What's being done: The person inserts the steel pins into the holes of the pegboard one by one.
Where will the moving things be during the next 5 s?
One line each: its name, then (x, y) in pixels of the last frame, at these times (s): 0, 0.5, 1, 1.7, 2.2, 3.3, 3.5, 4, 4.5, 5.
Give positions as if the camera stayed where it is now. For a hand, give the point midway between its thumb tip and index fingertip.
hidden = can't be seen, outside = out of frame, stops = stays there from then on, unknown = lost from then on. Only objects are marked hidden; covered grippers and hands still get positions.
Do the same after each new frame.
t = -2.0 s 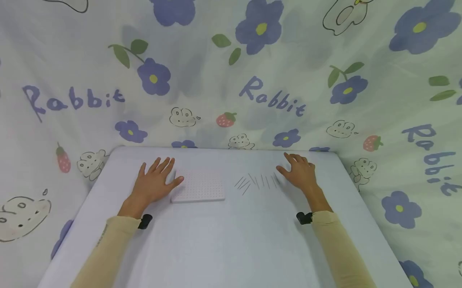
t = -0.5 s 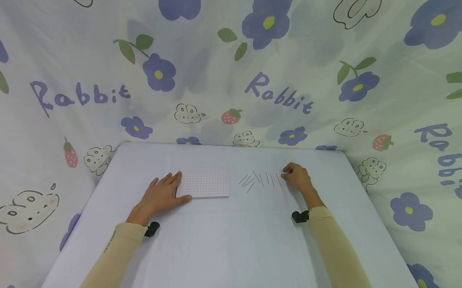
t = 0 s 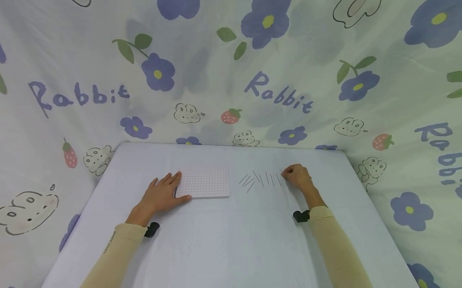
thin steel pin: (282, 175) (280, 173) (279, 172) (277, 170) (258, 154) (218, 162) (215, 165) (210, 171) stops
right hand: (277, 176) (277, 176) (278, 177) (274, 168) (253, 151) (211, 156) (207, 159) (203, 166) stops

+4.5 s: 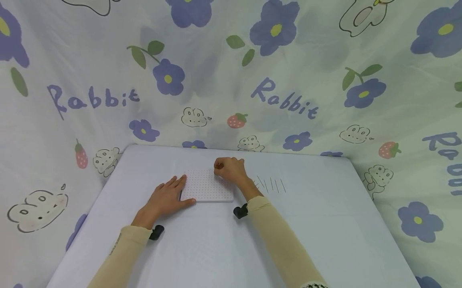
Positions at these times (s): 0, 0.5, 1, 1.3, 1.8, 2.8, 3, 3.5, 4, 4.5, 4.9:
right hand: (208, 171) (208, 171) (220, 164) (228, 162) (250, 162) (272, 172) (274, 174) (276, 178) (275, 182) stops

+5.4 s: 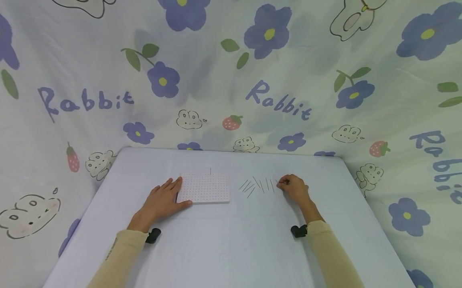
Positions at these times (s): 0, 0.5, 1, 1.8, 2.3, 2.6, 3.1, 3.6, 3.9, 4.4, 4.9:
thin steel pin: (279, 186) (278, 186) (277, 186) (276, 186) (276, 179) (272, 174) (266, 169) (256, 167) (250, 167) (237, 168) (225, 170)
right hand: (272, 185) (273, 186) (273, 187) (274, 187) (273, 181) (267, 174) (259, 169) (249, 168) (243, 167) (229, 166) (216, 167)

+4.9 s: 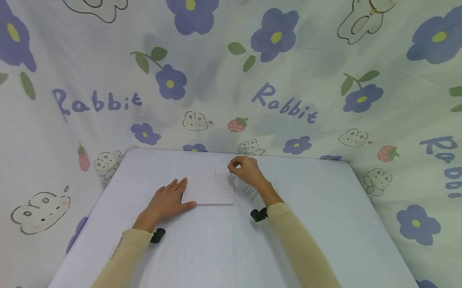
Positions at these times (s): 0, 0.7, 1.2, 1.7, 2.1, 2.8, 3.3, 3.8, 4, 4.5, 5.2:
thin steel pin: (230, 172) (220, 175) stops
right hand: (221, 168) (213, 170) (210, 171) (210, 172) (210, 173) (210, 174) (217, 173) (240, 168) (248, 168) (263, 175) (273, 183)

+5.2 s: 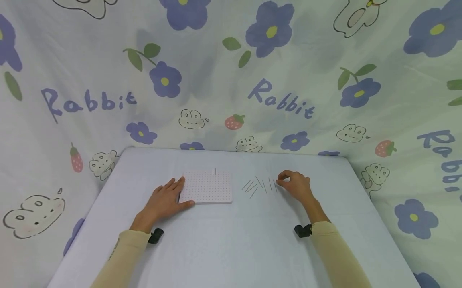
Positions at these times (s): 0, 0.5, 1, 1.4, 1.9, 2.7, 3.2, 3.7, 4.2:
thin steel pin: (275, 186) (276, 187) (274, 187) (274, 187) (275, 186) (274, 185) (274, 185) (275, 184) (270, 176)

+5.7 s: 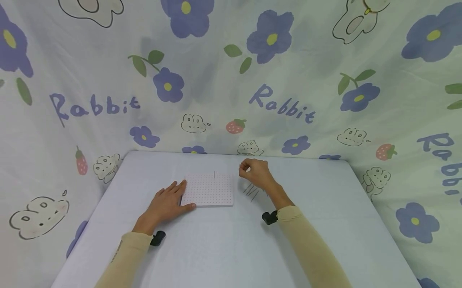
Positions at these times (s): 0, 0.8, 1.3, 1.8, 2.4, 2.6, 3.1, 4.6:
thin steel pin: (240, 175) (225, 177) (221, 178) (220, 178) stops
right hand: (233, 171) (218, 172) (214, 173) (212, 174) (211, 175) (211, 175) (211, 175) (260, 180)

